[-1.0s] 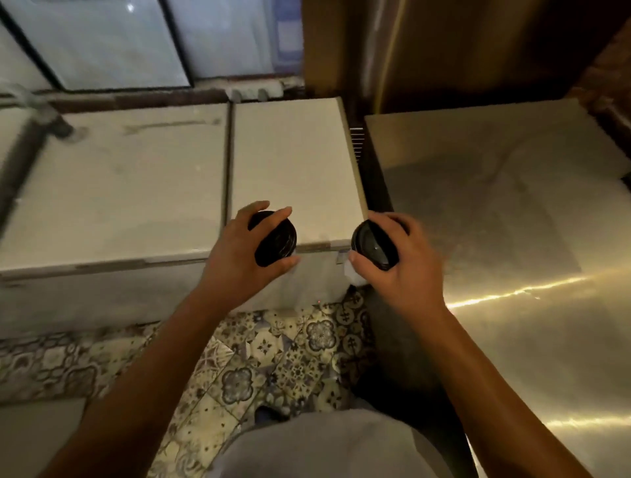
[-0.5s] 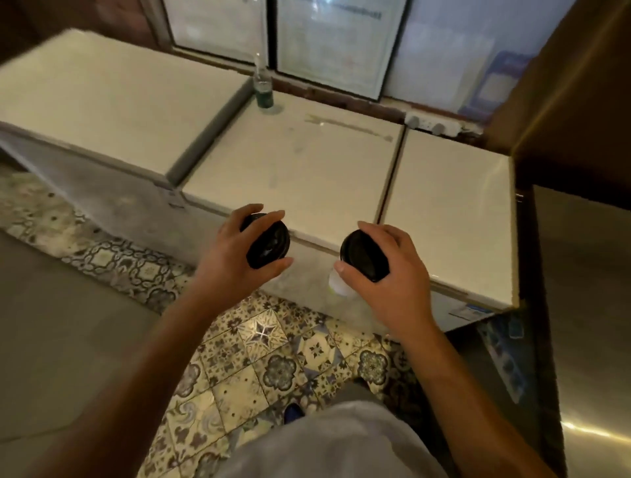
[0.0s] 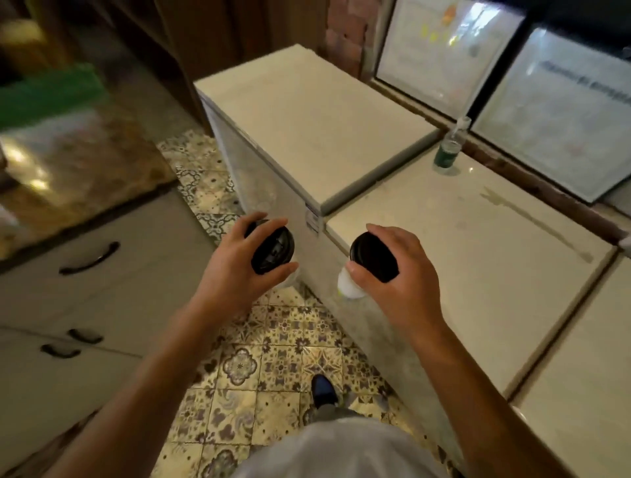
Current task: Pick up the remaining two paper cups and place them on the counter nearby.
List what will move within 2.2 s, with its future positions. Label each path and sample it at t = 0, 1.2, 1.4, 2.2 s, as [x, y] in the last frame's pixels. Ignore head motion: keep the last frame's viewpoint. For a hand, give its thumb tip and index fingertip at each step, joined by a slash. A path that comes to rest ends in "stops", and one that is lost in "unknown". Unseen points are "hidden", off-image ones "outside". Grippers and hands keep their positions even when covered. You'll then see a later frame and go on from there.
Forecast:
white paper cup with black lid: [274, 254] [39, 141] [13, 121] [8, 111]
white paper cup with black lid: [368, 263] [116, 125] [83, 101] [52, 92]
left hand: [295, 266]/[284, 219] [36, 122]/[15, 102] [12, 102]/outside [25, 104]/outside
right hand: [353, 262]/[370, 226] [97, 112]/[108, 93] [62, 88]/[74, 69] [28, 92]/[26, 72]

